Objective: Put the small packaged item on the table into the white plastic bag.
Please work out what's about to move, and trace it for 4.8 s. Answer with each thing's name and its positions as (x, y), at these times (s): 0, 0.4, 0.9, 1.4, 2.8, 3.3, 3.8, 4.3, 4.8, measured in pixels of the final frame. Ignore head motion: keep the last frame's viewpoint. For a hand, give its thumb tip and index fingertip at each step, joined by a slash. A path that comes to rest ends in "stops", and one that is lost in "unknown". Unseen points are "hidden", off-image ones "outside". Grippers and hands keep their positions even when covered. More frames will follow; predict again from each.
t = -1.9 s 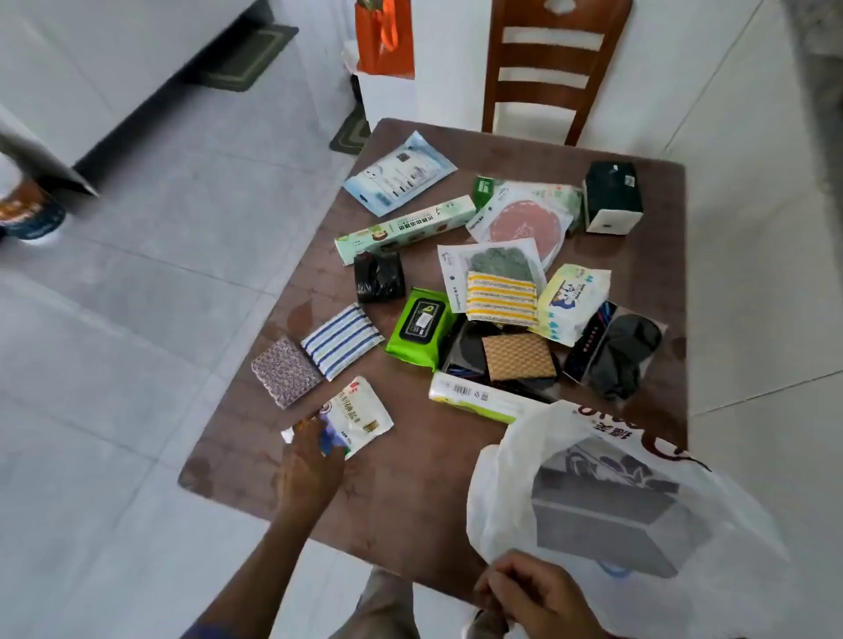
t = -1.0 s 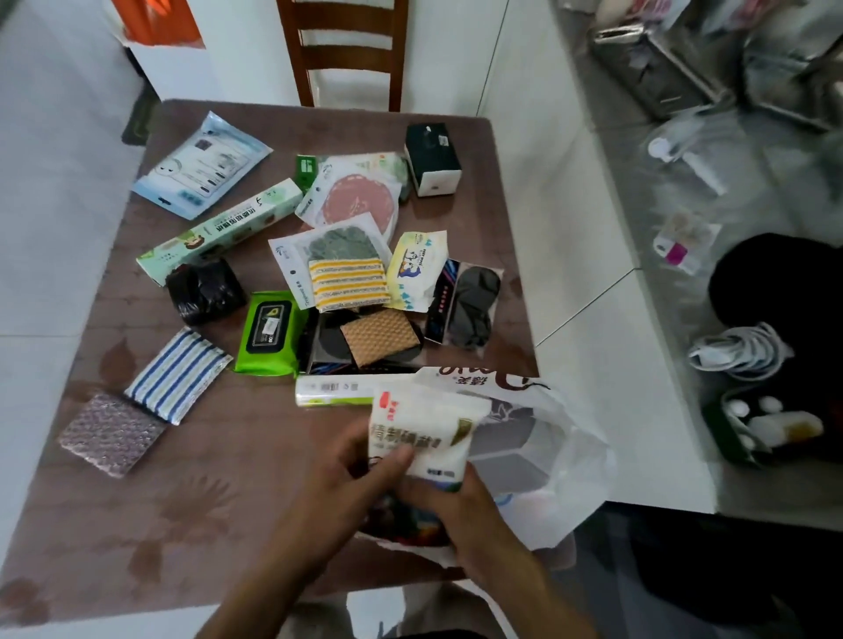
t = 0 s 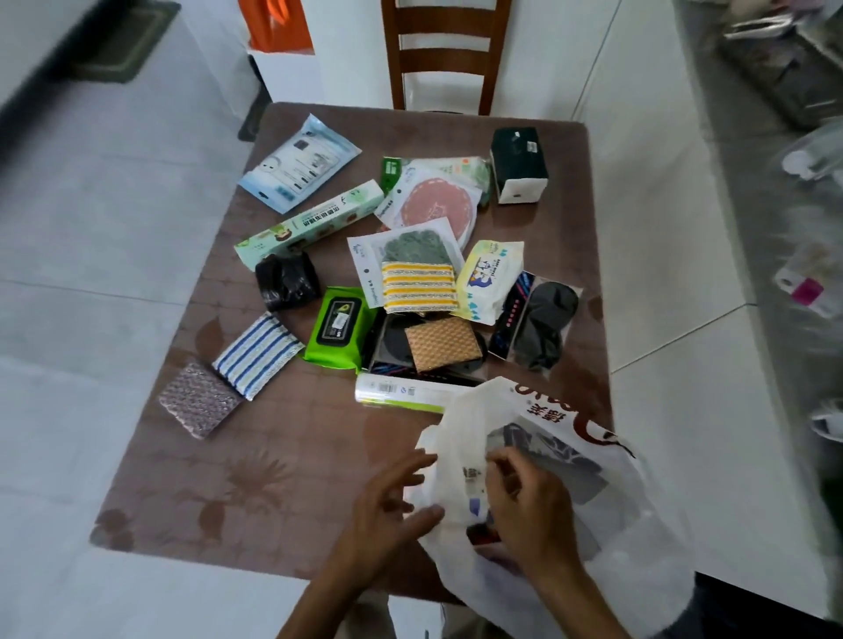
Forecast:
white plastic bag: (553, 514) (553, 514) (553, 514) (553, 514) (519, 484) (516, 484) (533, 513) (557, 507) (518, 494)
white and green cling film roll: (411, 393) (412, 393) (418, 372) (537, 321) (494, 429) stops
black eye mask package: (441, 365) (457, 341) (483, 300) (515, 251) (550, 316) (544, 316) (583, 425) (524, 494) (530, 484)
left hand: (434, 497)/(429, 452) (401, 453)/(402, 442) (383, 464)/(394, 461) (439, 456)/(444, 447) (426, 485)/(433, 409) (421, 495)/(425, 419) (433, 498)/(430, 416) (446, 508)/(454, 422) (433, 508)/(430, 422)
right hand: (485, 453)/(480, 455) (428, 406)/(429, 372) (424, 398)/(426, 357) (522, 341)/(518, 312) (519, 368)/(520, 353) (522, 356)/(520, 337) (622, 432)/(619, 407) (583, 507)/(587, 508) (528, 376)/(533, 336)

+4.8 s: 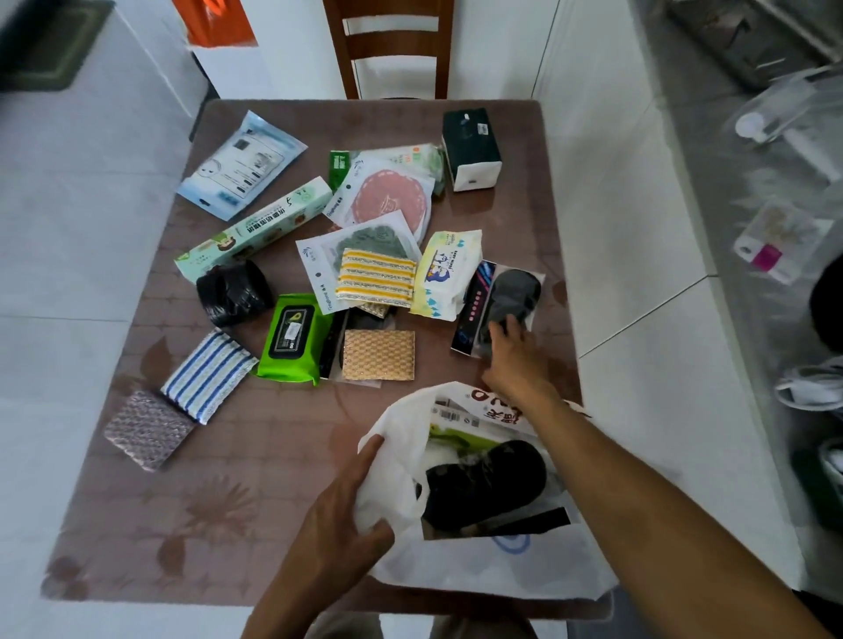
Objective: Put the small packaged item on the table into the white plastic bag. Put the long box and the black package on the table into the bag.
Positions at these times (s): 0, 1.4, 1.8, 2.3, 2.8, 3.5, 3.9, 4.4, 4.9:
white plastic bag: (481, 501) (494, 489) (458, 490) (476, 489) (479, 487) (491, 488) stops
black eye mask package: (499, 310) (431, 486) stops
orange-tan woven sponge: (379, 354) (379, 354) (367, 355) (428, 330) (450, 492) (437, 503) stops
purple-grey woven sponge: (149, 428) (149, 428) (149, 428) (149, 428) (149, 428) (140, 441) (184, 371) (189, 427) (464, 449)
blue and white striped sponge: (208, 375) (208, 375) (208, 375) (208, 375) (208, 375) (208, 375) (220, 370) (204, 373) (591, 394)
left hand: (390, 527)/(382, 435) (383, 516)/(351, 434) (377, 505)/(355, 432) (373, 510)/(358, 426) (366, 517)/(367, 447) (179, 429)/(138, 430) (215, 388)/(168, 347) (194, 417)/(195, 401) (453, 444)/(450, 412)
right hand: (493, 369)/(495, 327) (427, 423)/(429, 413) (379, 360)/(379, 328) (446, 353)/(448, 327) (460, 447)/(460, 433) (273, 454)/(276, 421) (261, 458)/(263, 429) (254, 436)/(268, 380) (580, 407)/(592, 387)

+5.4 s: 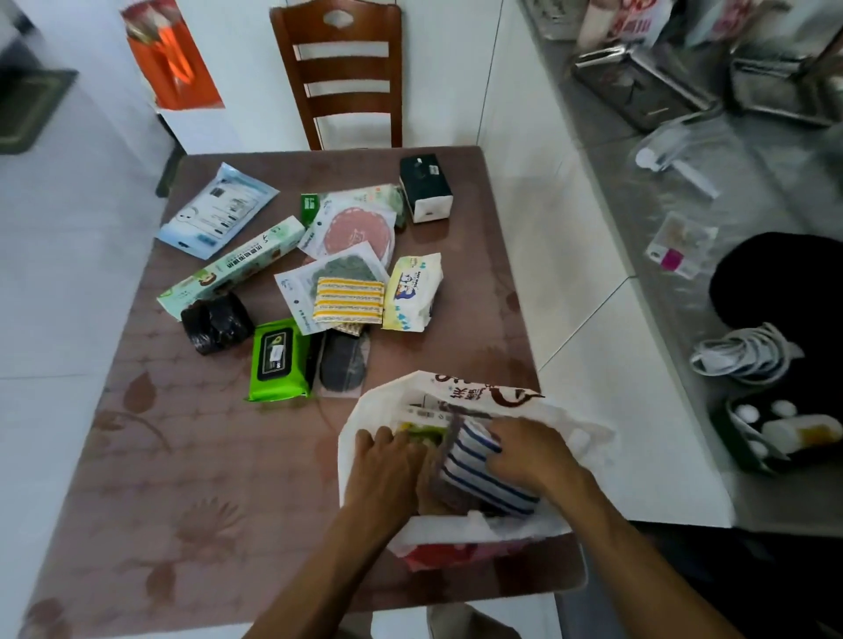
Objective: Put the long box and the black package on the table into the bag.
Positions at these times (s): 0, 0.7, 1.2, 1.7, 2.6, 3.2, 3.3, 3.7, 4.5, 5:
white plastic bag: (468, 468) (442, 482) (443, 458) (470, 485) (456, 479) (450, 480) (450, 480) (462, 512) (452, 456) (448, 449)
purple-grey woven sponge: (450, 472) (461, 526) (461, 526) (461, 526) (461, 526) (461, 526) (461, 526) (461, 526) hidden hidden
blue and white striped sponge: (490, 468) (462, 463) stops
yellow and white wipes pack: (412, 291) (411, 293) (415, 282) (459, 461) (393, 484) stops
bright green wipes pack: (278, 360) (278, 360) (278, 360) (278, 360) (278, 360) (285, 359) (302, 360) (452, 423) (469, 369) (469, 369)
left hand: (410, 479)/(418, 454) (368, 489)/(377, 435) (377, 453)/(371, 389) (375, 468)/(371, 394) (357, 459)/(363, 400) (310, 373)/(265, 357) (309, 370)/(279, 361) (416, 455)/(446, 380) (367, 375)/(372, 367) (339, 389)/(314, 371)
right hand: (489, 448)/(490, 438) (409, 327)/(420, 331) (428, 285)/(422, 280) (488, 456)/(477, 449) (393, 406)/(409, 420) (407, 398)/(409, 409) (437, 403)/(439, 412) (516, 456)/(519, 408) (426, 397)/(426, 370) (459, 444)/(459, 425)

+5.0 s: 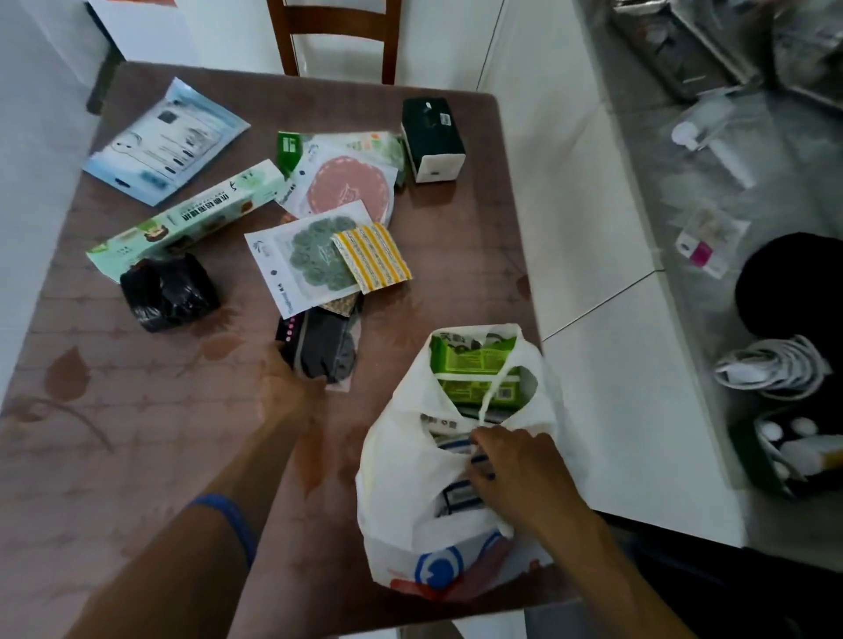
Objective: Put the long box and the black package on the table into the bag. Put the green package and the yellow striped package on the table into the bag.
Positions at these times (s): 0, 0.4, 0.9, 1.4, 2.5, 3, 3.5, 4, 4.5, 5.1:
white plastic bag: (461, 468) (464, 472) (494, 509) (494, 480) (469, 422) (428, 414) stops
black eye mask package: (317, 344) (322, 345) (482, 370) (468, 439) stops
bright green wipes pack: (474, 369) (474, 369) (474, 369) (474, 369) (440, 354) (415, 332) stops
yellow striped sponge: (371, 257) (371, 257) (371, 257) (371, 257) (371, 257) (371, 257) (379, 253) (357, 239) (397, 224) (358, 255)
green flower coaster package: (314, 256) (314, 256) (314, 256) (314, 256) (314, 256) (314, 256) (314, 256) (315, 245) (317, 236) (306, 242)
left hand: (324, 379)/(294, 356) (313, 376)/(312, 372) (423, 394)/(437, 382) (422, 480)/(420, 406) (374, 399)/(382, 414) (245, 326)/(281, 347) (303, 386)/(265, 315) (299, 395)/(264, 311) (304, 396)/(266, 316) (301, 407)/(269, 321)
right hand: (473, 461)/(471, 436) (525, 474)/(535, 421) (631, 411)/(620, 445) (641, 389)/(626, 380) (449, 414)/(443, 367) (407, 303)/(403, 305) (385, 264)/(399, 239) (351, 257)/(369, 240) (389, 237)/(397, 227) (354, 257)/(366, 254)

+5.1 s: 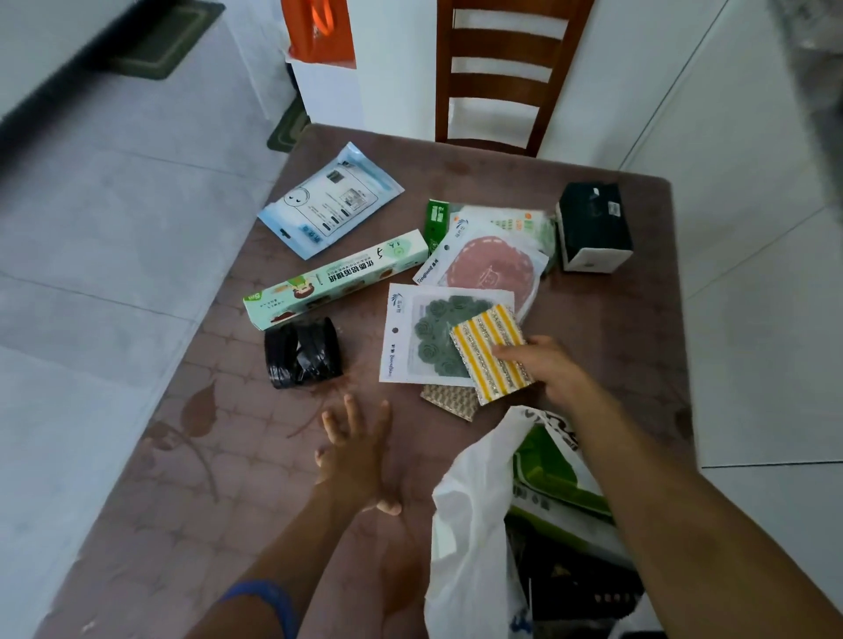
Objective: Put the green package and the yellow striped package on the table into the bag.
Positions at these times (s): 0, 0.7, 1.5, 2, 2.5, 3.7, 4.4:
white plastic bag: (533, 540) (533, 540) (533, 540) (588, 598) (555, 614) (543, 550) (543, 550)
yellow striped sponge: (493, 352) (471, 355) (794, 503) outside (778, 638) (574, 548) (574, 548)
green flower coaster package: (445, 335) (417, 335) (633, 415) (586, 515) (579, 555) (616, 568) (616, 568)
left hand: (399, 510)/(385, 401) (399, 508)/(385, 400) (400, 477)/(412, 494) outside/(565, 587) outside (421, 489)/(414, 451) (433, 464)/(394, 368)
right hand: (488, 352)/(500, 349) (466, 360)/(485, 347) (808, 582)/(784, 490) outside/(686, 629) outside (591, 468)/(587, 450) (498, 300)/(523, 298)

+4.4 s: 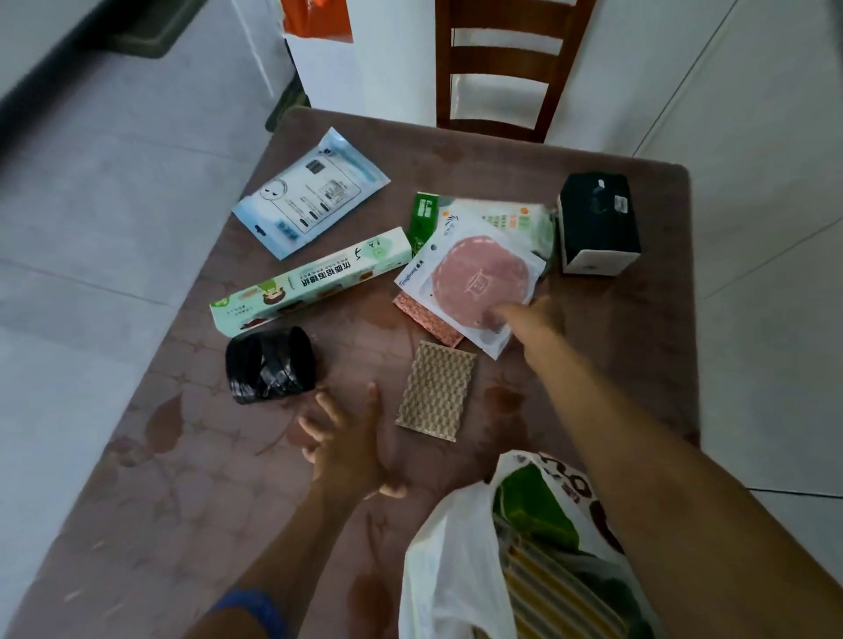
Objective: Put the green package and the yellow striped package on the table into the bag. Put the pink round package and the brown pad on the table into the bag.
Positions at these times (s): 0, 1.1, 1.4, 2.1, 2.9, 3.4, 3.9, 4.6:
white plastic bag: (520, 560) (520, 560) (520, 560) (520, 560) (592, 598) (559, 563) (541, 569) (459, 521)
pink round coaster package: (476, 282) (561, 352) stops
beige-brown woven sponge: (436, 390) (416, 400) (422, 315) (725, 527) outside outside stops
pink woven sponge: (427, 319) (427, 319) (448, 327) outside outside hidden hidden outside
left hand: (408, 491)/(371, 383) (407, 493)/(372, 378) (406, 490)/(371, 377) (401, 509)/(371, 438) outside outside outside outside
right hand: (487, 308)/(517, 305) (432, 378)/(450, 370) (434, 311)/(466, 286) (810, 615)/(766, 531) outside outside outside outside

